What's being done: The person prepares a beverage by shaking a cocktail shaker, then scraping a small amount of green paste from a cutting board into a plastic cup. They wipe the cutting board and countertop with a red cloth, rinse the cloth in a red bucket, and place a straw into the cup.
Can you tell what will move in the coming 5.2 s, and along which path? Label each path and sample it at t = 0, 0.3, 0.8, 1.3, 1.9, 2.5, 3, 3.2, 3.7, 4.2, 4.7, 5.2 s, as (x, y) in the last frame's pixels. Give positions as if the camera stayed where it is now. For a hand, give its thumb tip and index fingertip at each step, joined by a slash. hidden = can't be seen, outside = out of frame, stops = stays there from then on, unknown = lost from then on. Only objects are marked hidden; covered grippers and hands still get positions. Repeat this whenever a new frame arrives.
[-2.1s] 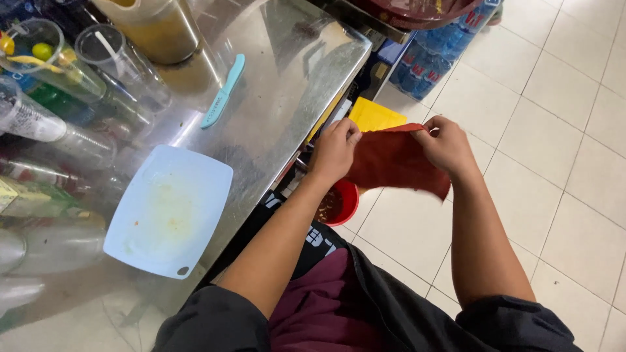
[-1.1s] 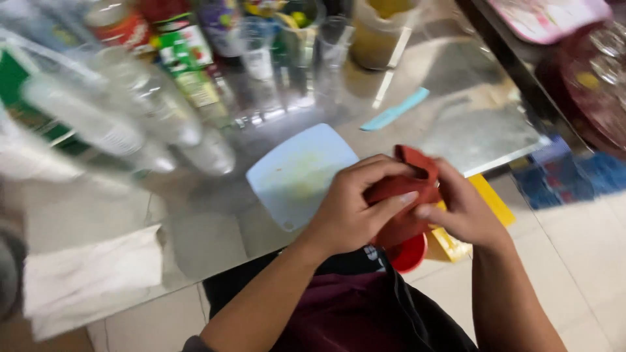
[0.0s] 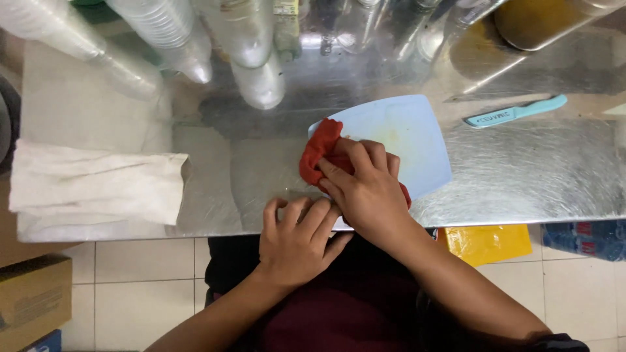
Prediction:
red cloth: (337, 161) (341, 150) (409, 137) (496, 150) (409, 158) (341, 116) (448, 80) (457, 91) (457, 91) (511, 143) (617, 74) outside
light blue cutting board: (386, 152) (388, 151) (383, 177) (372, 183) (318, 183) (189, 171) (290, 182) (303, 173) (298, 166) stops
turquoise knife: (515, 111) (515, 111) (515, 111) (515, 111) (515, 111) (515, 111) (515, 111) (515, 111) (552, 164) (603, 283) (554, 304) (547, 320)
left hand: (348, 233)/(337, 209) (354, 230)/(338, 209) (358, 230)/(339, 216) (361, 242)/(328, 234) (256, 209)/(233, 203) (96, 238)/(90, 261) (256, 234)/(228, 237) (269, 235)/(259, 229) (455, 125)/(440, 42) (518, 179)/(514, 102) outside/(614, 33) outside
right hand: (321, 178)/(321, 160) (327, 164)/(330, 148) (397, 144)/(405, 133) (493, 160)/(501, 151) (425, 161)/(417, 153) (300, 138)/(290, 104) (432, 64)/(431, 39) (542, 85)/(524, 38) (571, 167)/(579, 162) (602, 291)/(620, 290) (564, 315)/(568, 313) (557, 333)/(559, 335)

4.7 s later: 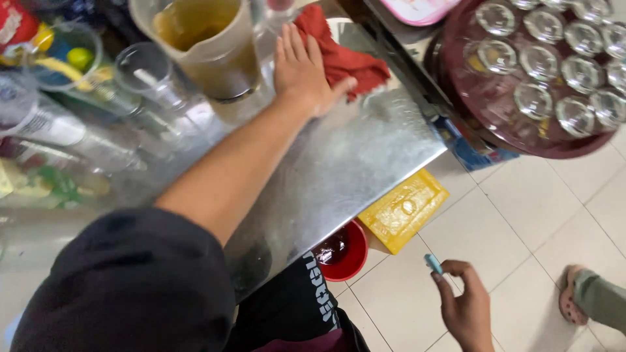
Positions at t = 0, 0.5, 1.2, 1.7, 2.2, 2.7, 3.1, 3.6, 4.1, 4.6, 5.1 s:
red cloth: (339, 59) (403, 129) (401, 260) (363, 264) (351, 251) (355, 261) (361, 269) (348, 254) (363, 261) (314, 302) (186, 287)
turquoise knife: (434, 265) (439, 292) (426, 303) (372, 266) (382, 282) (379, 283) (388, 282) (403, 258) (343, 153) (354, 213) (354, 213)
left hand: (357, 80)/(310, 33) (404, 157)/(396, 103) (396, 276)/(394, 253) (346, 275)/(343, 242) (339, 259)/(338, 234) (341, 265)/(340, 243) (343, 271)/(350, 247) (352, 263)/(352, 247) (360, 266)/(354, 265) (291, 309)/(305, 276) (81, 308)/(88, 205)
right hand: (439, 275)/(442, 271) (437, 299)/(441, 299) (397, 277)/(425, 264) (378, 269)/(378, 263) (377, 257)/(378, 254) (375, 276)/(379, 272) (385, 275)/(386, 266) (388, 254)/(418, 232) (357, 160)/(358, 143) (343, 260)/(328, 254) (167, 233)/(150, 208)

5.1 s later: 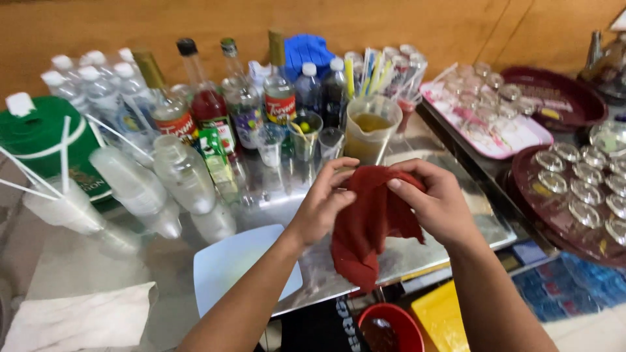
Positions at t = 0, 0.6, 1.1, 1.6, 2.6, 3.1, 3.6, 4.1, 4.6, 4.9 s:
red cloth: (372, 220) (367, 205) (371, 196) (364, 198) (378, 185) (353, 172) (361, 203) (359, 221) (354, 215) (357, 231)
left hand: (354, 194)/(358, 164) (367, 167)/(373, 158) (356, 193)/(358, 174) (402, 135)/(374, 137) (362, 129)/(354, 135) (345, 82)/(324, 92) (331, 225)/(327, 226) (336, 239)/(331, 240) (325, 234)/(334, 213) (332, 237)/(331, 233)
right hand: (389, 180)/(384, 170) (399, 147)/(392, 137) (421, 137)/(416, 117) (401, 172)/(377, 166) (449, 135)/(447, 147) (416, 107)/(412, 107) (409, 220)/(410, 214) (408, 243)/(401, 245) (374, 239)/(367, 214) (372, 239)/(374, 237)

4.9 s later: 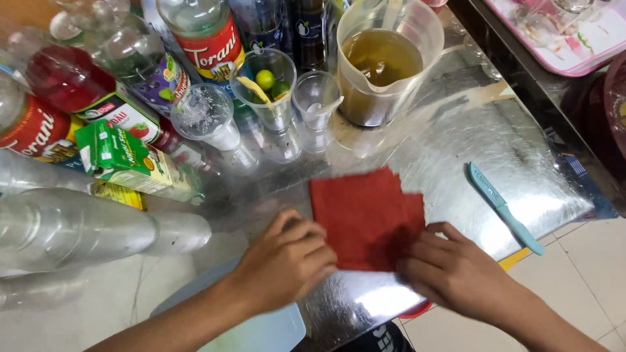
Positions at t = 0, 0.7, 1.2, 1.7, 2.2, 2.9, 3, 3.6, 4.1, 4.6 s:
red cloth: (365, 221) (359, 206) (343, 230) outside outside outside stops
light blue cutting board: (245, 323) (245, 323) (245, 323) (245, 323) (245, 323) (245, 323) (228, 317) (354, 228) (421, 180) (407, 167)
turquoise knife: (505, 208) (505, 208) (505, 208) (505, 208) (505, 208) (505, 208) (505, 208) (488, 198) (476, 142) (487, 160)
left hand: (334, 269)/(333, 261) (316, 218)/(321, 228) (255, 239)/(270, 246) outside outside outside outside (322, 308)/(314, 283) (388, 243)/(384, 222) (288, 303)/(293, 284)
right hand: (398, 277)/(399, 266) (389, 242)/(367, 214) (372, 243)/(356, 229) outside outside (302, 347)/(291, 338) (330, 335)/(321, 329) (496, 224)/(496, 204) (487, 170)/(484, 153) (485, 178)/(488, 159)

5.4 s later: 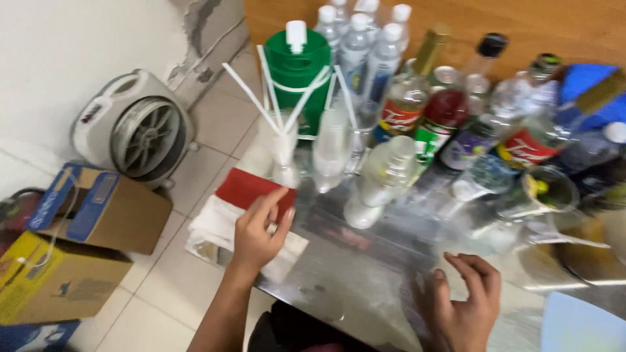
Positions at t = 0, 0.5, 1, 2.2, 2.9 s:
bunch of white wrapped straws: (278, 98) (278, 98) (278, 98) (295, 82) (401, 49)
left hand: (290, 210)/(287, 190) (285, 128)/(251, 97) (304, 130)/(278, 100) (299, 155)/(277, 104) (301, 150)/(270, 100)
right hand: (443, 270)/(449, 255) (412, 266)/(416, 254) (417, 254)/(420, 243) (273, 111)/(307, 69) (377, 57)/(379, 52)

